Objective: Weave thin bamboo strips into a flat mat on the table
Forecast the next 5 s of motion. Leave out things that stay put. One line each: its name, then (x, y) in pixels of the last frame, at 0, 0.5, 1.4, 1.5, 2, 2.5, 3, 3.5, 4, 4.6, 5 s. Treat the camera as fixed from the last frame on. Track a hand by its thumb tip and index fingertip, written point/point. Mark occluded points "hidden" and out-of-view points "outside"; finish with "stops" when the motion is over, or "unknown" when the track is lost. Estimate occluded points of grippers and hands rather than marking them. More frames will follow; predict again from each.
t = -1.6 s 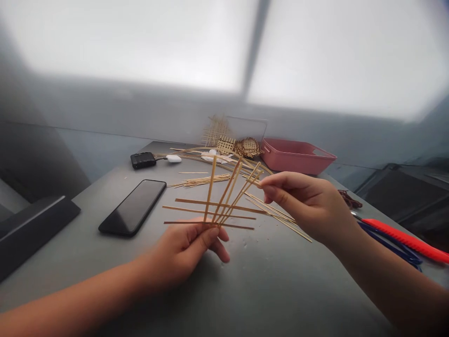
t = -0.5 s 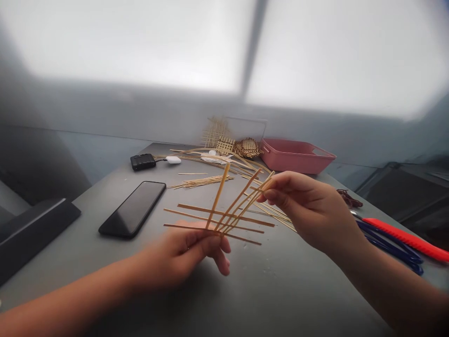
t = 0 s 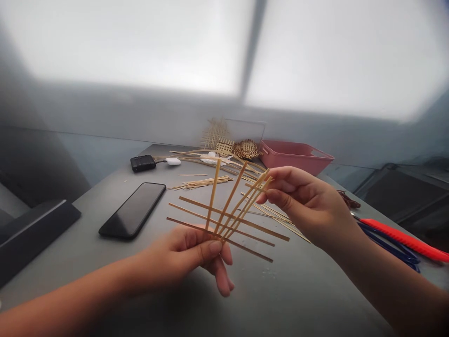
thin bamboo strip: (260, 190) (252, 194) (243, 198) (249, 196) (252, 194) (237, 196) (234, 203) (230, 202) (229, 212) stops
left hand: (232, 244)/(230, 267) (218, 238)/(223, 254) unknown
right hand: (262, 191)/(263, 182) (257, 192)/(264, 184) (253, 205)/(254, 209) (255, 202)/(257, 207) (260, 197)/(269, 206) (254, 205)/(253, 208) (249, 210)/(250, 214) (249, 210)/(246, 205) (236, 223)/(226, 211) (242, 220)/(224, 208) (242, 222)/(223, 211)

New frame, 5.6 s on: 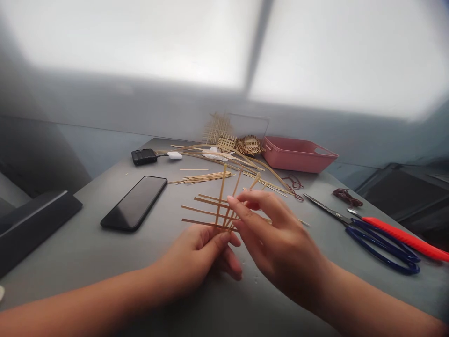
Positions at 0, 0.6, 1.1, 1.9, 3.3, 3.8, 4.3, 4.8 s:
woven bamboo strip lattice: (230, 206) (195, 182) (208, 189) (212, 192) (234, 216) (243, 225) (240, 224) (225, 206)
thin bamboo strip: hidden (255, 212) (253, 213) (267, 183) (268, 187) (271, 192) (268, 192) (270, 187)
left hand: (242, 233)/(238, 248) (214, 201)/(210, 208) (222, 212)/(220, 222) (224, 216)/(223, 228) (237, 243)/(236, 268) (245, 254)/(243, 290) (240, 248)/(239, 282) (227, 232)/(225, 244)
right hand: (245, 218)/(229, 200) (257, 211)/(259, 214) (256, 208)/(262, 214) (270, 178)/(272, 197) (270, 186)/(262, 192) (273, 189)/(268, 198) (270, 194)/(270, 205) (267, 189)/(273, 196)

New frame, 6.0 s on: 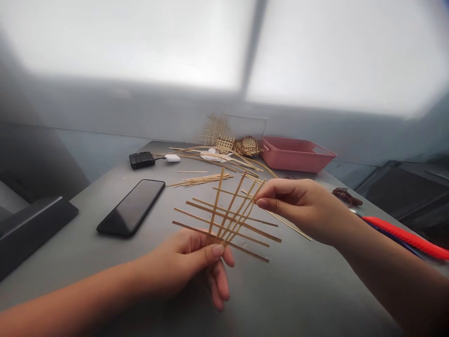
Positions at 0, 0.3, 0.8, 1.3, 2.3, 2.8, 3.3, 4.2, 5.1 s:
woven bamboo strip lattice: (229, 216) (225, 210) (227, 212) (223, 211) (228, 213) (227, 212) (238, 255) (233, 261) (228, 263)
thin bamboo strip: (249, 198) (253, 191) (236, 198) (234, 199) (233, 201) (233, 201) (251, 246) (248, 259) (245, 268)
left hand: (232, 248)/(232, 269) (231, 239)/(229, 255) (232, 241)/(229, 257) (232, 242)/(227, 258) (235, 243)/(229, 258) (234, 242)/(228, 256) (228, 276)/(221, 307) (220, 279)/(212, 310) (208, 282)/(203, 315)
right hand: (253, 200)/(254, 207) (262, 192)/(264, 199) (252, 199)/(257, 210) (249, 204)/(254, 214) (236, 221)/(233, 203) (239, 218)/(235, 200) (255, 221)/(245, 206) (259, 276)/(231, 222) (260, 252)/(255, 237)

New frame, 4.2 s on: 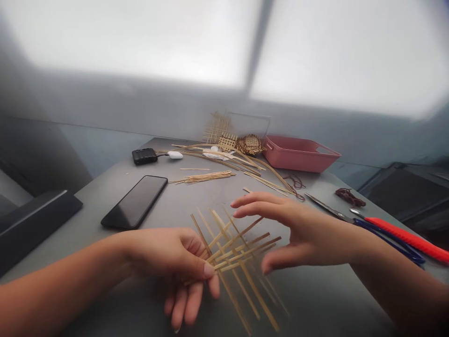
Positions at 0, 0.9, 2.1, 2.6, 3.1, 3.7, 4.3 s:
woven bamboo strip lattice: (237, 256) (232, 259) (222, 247) stops
thin bamboo strip: (253, 255) (249, 263) (233, 259) stops
left hand: (225, 273)/(216, 303) (212, 276)/(207, 307) (216, 252)/(217, 231) (215, 255)/(216, 235) stops
right hand: (263, 272)/(235, 218) (264, 249)/(259, 234) (241, 262)/(227, 225) (240, 256)/(226, 242) (239, 251)/(228, 244) (234, 246)/(225, 243) (233, 241)/(230, 247)

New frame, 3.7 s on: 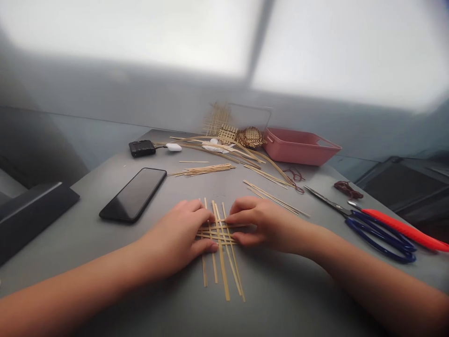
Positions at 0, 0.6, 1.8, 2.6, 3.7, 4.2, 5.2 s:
left hand: (215, 244)/(214, 228) (216, 242)/(216, 227) (198, 230)/(208, 236) (197, 230)/(205, 234) (209, 230)/(215, 236) (203, 230)/(211, 236) (211, 239)/(217, 240)
right hand: (234, 235)/(225, 232) (233, 231)/(230, 236) (225, 230)/(225, 237) (226, 229)/(225, 237) (231, 235)/(225, 235) (232, 230)/(231, 234) (235, 242)/(233, 237)

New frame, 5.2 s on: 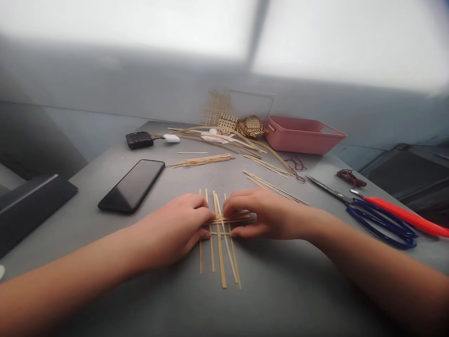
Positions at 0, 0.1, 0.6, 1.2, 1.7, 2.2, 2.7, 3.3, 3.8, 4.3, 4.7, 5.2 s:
left hand: (209, 228)/(215, 229) (208, 228)/(215, 229) (204, 221)/(208, 228) (210, 220)/(207, 227) (208, 219)/(207, 226) (213, 223)/(209, 227) (215, 222)/(210, 227) stops
right hand: (233, 231)/(232, 226) (238, 231)/(237, 230) (238, 221)/(237, 229) (228, 222)/(230, 231) stops

